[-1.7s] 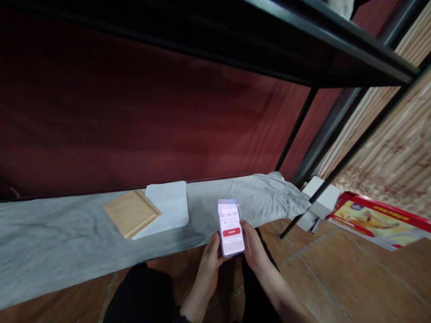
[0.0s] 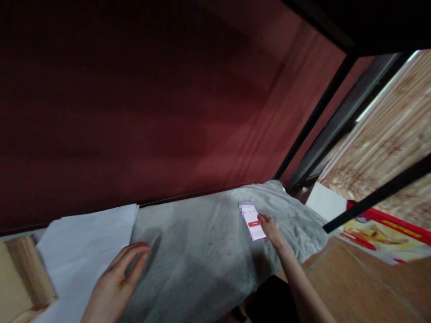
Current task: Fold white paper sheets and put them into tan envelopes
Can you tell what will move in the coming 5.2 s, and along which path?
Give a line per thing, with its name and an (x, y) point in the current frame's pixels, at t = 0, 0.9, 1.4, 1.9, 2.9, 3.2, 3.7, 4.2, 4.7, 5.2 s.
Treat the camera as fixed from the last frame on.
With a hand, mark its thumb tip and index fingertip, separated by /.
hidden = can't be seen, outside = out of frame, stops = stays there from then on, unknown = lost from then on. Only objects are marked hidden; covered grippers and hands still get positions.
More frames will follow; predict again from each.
white paper sheet: (86, 265) (86, 265) (86, 265) (86, 265) (80, 276) (87, 274) (154, 262) (173, 253) (168, 253) (167, 252)
left hand: (147, 258)/(150, 252) (128, 286)/(138, 264) (120, 293)/(142, 264) (116, 297)/(131, 274) (74, 293)/(89, 273) (86, 291)/(101, 268) (124, 277)/(134, 253) (164, 275)/(167, 252) (166, 266)/(169, 245) (154, 268)/(159, 252)
right hand: (255, 217)/(255, 220) (121, 254)/(130, 250) (114, 255)/(121, 252) unknown

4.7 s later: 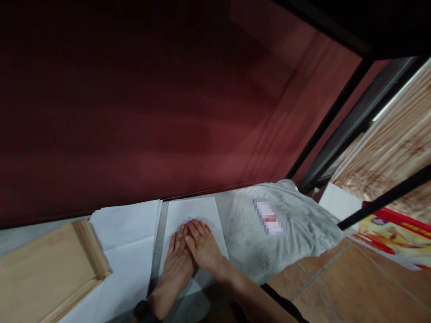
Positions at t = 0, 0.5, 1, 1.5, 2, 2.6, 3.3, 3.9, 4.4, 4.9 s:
white paper sheet: (193, 240) (195, 236) (197, 233) (198, 234) (201, 232) (197, 236) (192, 240) stops
left hand: (193, 251)/(194, 233) (185, 250)/(186, 238) (192, 250)/(194, 227) (190, 255)/(191, 235) unknown
right hand: (189, 237)/(188, 224) (202, 232)/(207, 216) (196, 240)/(200, 221) (205, 248)/(211, 225) (207, 231)/(210, 215) (195, 225)/(195, 214) (209, 227)/(212, 213) (200, 261)/(201, 238) (219, 251)/(222, 229) (205, 268)/(206, 243)

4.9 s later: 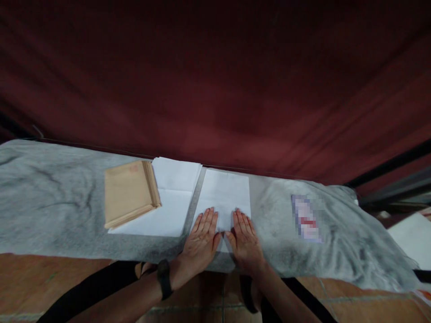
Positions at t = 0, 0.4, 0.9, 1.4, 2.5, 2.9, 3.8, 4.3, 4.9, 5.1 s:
left hand: (218, 235)/(218, 214) (216, 229)/(214, 210) (221, 204)/(225, 192) (223, 193)/(221, 181) (234, 237)/(233, 216) (231, 247)/(231, 226) (218, 223)/(217, 206) (208, 209)/(208, 198) (205, 206)/(206, 189) (205, 208)/(204, 189)
right hand: (228, 234)/(233, 214) (240, 226)/(247, 209) (226, 201)/(225, 191) (231, 193)/(233, 183) (234, 211)/(235, 197) (236, 213)/(238, 199) (234, 225)/(234, 209) (250, 224)/(245, 210) (255, 227)/(241, 212) (255, 230)/(243, 213)

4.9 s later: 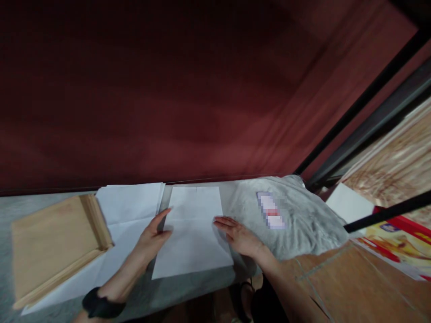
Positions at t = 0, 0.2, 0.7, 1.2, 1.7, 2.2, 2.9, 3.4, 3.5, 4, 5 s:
white paper sheet: (194, 227) (194, 226) (198, 211) (201, 218) stops
left hand: (171, 230)/(171, 211) (170, 232)/(169, 210) (167, 227)/(169, 218) (177, 232)/(180, 220) (175, 233)/(172, 217) (198, 227)/(201, 211) (189, 223)/(183, 208) (185, 225)/(180, 209) (196, 230)/(195, 212) (194, 236)/(190, 218) (177, 222)/(175, 211)
right hand: (229, 235)/(212, 224) (229, 238)/(214, 224) (224, 220)/(223, 226) (228, 223)/(228, 209) (227, 225)/(229, 210) (208, 217)/(206, 206) (207, 217)/(214, 203) (222, 216)/(227, 204) (212, 220)/(216, 206) (209, 227)/(214, 210) (200, 235)/(205, 217)

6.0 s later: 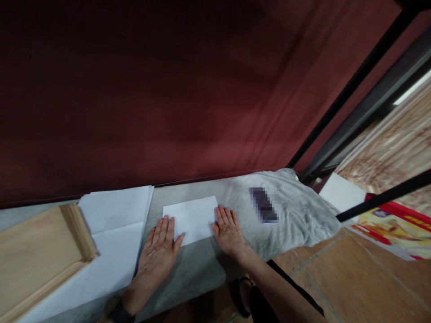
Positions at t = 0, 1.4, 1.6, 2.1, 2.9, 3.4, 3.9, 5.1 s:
white paper sheet: (191, 221) (191, 222) (193, 221) (193, 220) (192, 198) (193, 223) (189, 230) (189, 228)
left hand: (182, 238)/(172, 220) (182, 227)/(178, 212) (190, 241)/(192, 223) (185, 244)/(183, 228) (168, 222)/(155, 205) (180, 233)/(181, 221) (168, 233)/(163, 210) (187, 242)/(185, 223)
right hand: (214, 225)/(217, 210) (205, 224)/(207, 208) (197, 240)/(198, 223) (205, 238)/(209, 219) (204, 212)/(198, 211) (212, 213)/(211, 211) (218, 224)/(214, 215) (195, 241)/(196, 223)

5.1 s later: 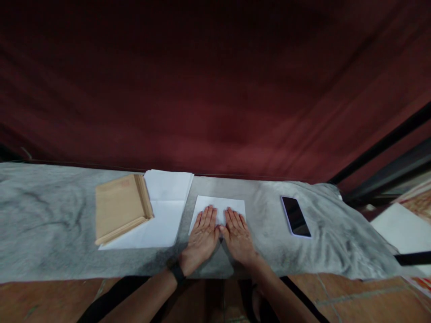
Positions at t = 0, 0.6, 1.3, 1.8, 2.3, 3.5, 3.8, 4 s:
white paper sheet: (219, 216) (219, 217) (219, 217) (219, 217) (218, 217) (221, 216) (240, 198) (237, 210)
left hand: (215, 227)/(215, 211) (210, 223)/(205, 208) (215, 214)/(218, 200) (213, 215)/(208, 201) (213, 226)/(214, 209) (212, 222)/(208, 206) (215, 221)/(216, 202) (214, 225)/(222, 205)
right hand: (223, 229)/(225, 213) (241, 219)/(245, 208) (221, 213)/(222, 201) (234, 214)/(237, 201) (227, 226)/(229, 210) (241, 216)/(241, 218) (252, 215)/(251, 212) (244, 223)/(244, 218)

